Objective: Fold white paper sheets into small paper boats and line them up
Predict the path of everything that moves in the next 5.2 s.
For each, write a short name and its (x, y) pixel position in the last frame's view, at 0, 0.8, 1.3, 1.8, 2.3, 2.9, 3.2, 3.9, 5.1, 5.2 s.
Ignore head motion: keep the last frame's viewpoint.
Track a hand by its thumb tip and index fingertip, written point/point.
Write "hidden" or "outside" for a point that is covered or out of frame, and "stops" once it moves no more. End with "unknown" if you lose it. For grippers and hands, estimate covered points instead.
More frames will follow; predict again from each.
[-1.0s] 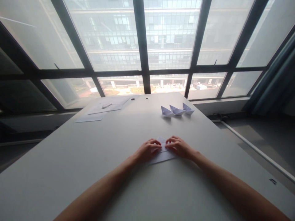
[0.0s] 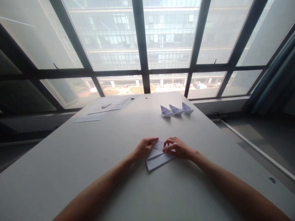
partly folded white paper sheet: (159, 153) (162, 155) (163, 155) (161, 148) (162, 146) (162, 144) (162, 144) (161, 140) stops
left hand: (156, 143)/(160, 139) (160, 165)/(165, 142) (160, 160)/(165, 145) (159, 148)/(161, 150) (160, 155)/(162, 148) (156, 147)/(159, 147) (153, 144)/(159, 144) (161, 154)/(164, 141) (161, 151)/(162, 141) (160, 150)/(162, 141)
right hand: (166, 152)/(163, 153) (166, 151)/(166, 150) (172, 148)/(166, 150) (168, 149)/(163, 147) (168, 154)/(165, 147) (169, 145)/(166, 146) (171, 142)/(165, 139) (165, 147)/(162, 142) (166, 144)/(165, 137) (166, 144)/(165, 137)

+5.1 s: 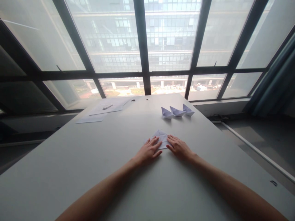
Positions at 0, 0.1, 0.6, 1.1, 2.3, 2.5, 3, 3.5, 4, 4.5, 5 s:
left hand: (162, 152)/(163, 143) (161, 152)/(163, 143) (161, 151)/(162, 141) (159, 149)/(164, 144) (158, 150)/(162, 144) (158, 150)/(162, 143) (158, 149)/(161, 140) (158, 143)/(161, 142) (153, 147)/(160, 143) (156, 145)/(160, 145) (157, 144)/(160, 145)
right hand: (167, 146)/(166, 139) (167, 146)/(165, 139) (168, 144)/(166, 142) (170, 146)/(166, 144) (169, 148)/(165, 144) (169, 149)/(166, 144) (170, 145)/(166, 145) (170, 143)/(166, 144) (173, 146)/(168, 147) (172, 142)/(168, 141) (171, 143)/(170, 143)

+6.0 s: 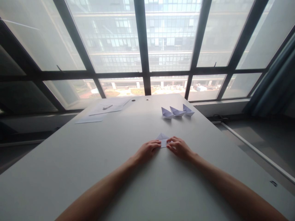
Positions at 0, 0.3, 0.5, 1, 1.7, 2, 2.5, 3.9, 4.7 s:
left hand: (157, 148)/(164, 147) (157, 148)/(163, 148) (157, 147)/(163, 146) (156, 148)/(163, 148) (157, 148)/(163, 149) (156, 148)/(163, 147) (155, 143)/(153, 140) (152, 142)/(154, 142) (152, 143)/(154, 141)
right hand: (168, 146)/(167, 148) (170, 143)/(170, 141) (170, 144)/(171, 141) (170, 144)/(173, 142) (170, 145)/(174, 144) (171, 143)/(171, 138) (173, 139)/(172, 138) stops

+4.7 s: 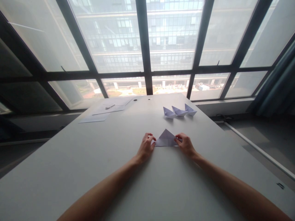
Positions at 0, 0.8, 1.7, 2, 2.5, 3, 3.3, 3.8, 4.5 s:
partly folded white paper sheet: (166, 139) (167, 138) (167, 143) (167, 143) (162, 140) (156, 138) (156, 139) (157, 140) (155, 141)
left hand: (154, 142)/(157, 141) (156, 140)/(157, 137) (158, 146)/(164, 147) (164, 151)/(169, 149) (162, 150)/(166, 145) (162, 152)/(165, 146) (161, 149)/(165, 144) (160, 146)/(162, 149) (160, 148)/(164, 149)
right hand: (175, 139)/(174, 139) (175, 137)/(175, 137) (175, 140)/(174, 138) (173, 142)/(172, 140) (177, 138)/(176, 140) (172, 144)/(170, 144) (175, 140)/(173, 136) (172, 143)/(171, 142) (172, 145)/(170, 143)

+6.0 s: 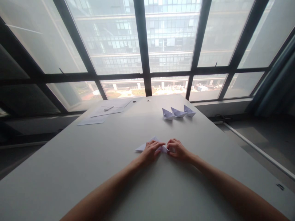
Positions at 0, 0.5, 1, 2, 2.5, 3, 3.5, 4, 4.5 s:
partly folded white paper sheet: (153, 145) (152, 146) (152, 146) (163, 136) (163, 135) (162, 135) (165, 140) (165, 141) (161, 141)
left hand: (159, 151)/(165, 144) (161, 151)/(166, 145) (162, 151)/(168, 151) (153, 140)/(155, 139) (155, 140)/(154, 138) (154, 140)/(153, 137) (153, 143)/(157, 144) (155, 145)/(157, 147) (152, 144)/(153, 147)
right hand: (169, 152)/(168, 152) (168, 148)/(167, 150) (166, 148)/(167, 145) (176, 138)/(176, 139) (179, 135)/(181, 133) (176, 136)/(174, 136) (178, 140)/(177, 139) (178, 142)/(177, 141) (172, 145)/(173, 145)

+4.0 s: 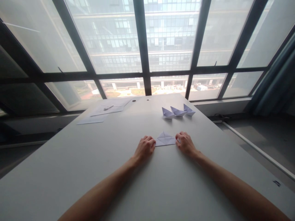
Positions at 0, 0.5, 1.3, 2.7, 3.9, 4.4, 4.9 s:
partly folded white paper sheet: (165, 140) (161, 140) (159, 140) (163, 145) (163, 149) stops
left hand: (155, 144)/(157, 145) (152, 143)/(153, 146) (156, 145)/(151, 143) (161, 148)/(165, 145) (163, 153)/(164, 140) stops
right hand: (178, 140)/(176, 140) (171, 143)/(172, 144) (168, 148)/(166, 142) (167, 149)/(162, 145) (166, 150)/(162, 140) stops

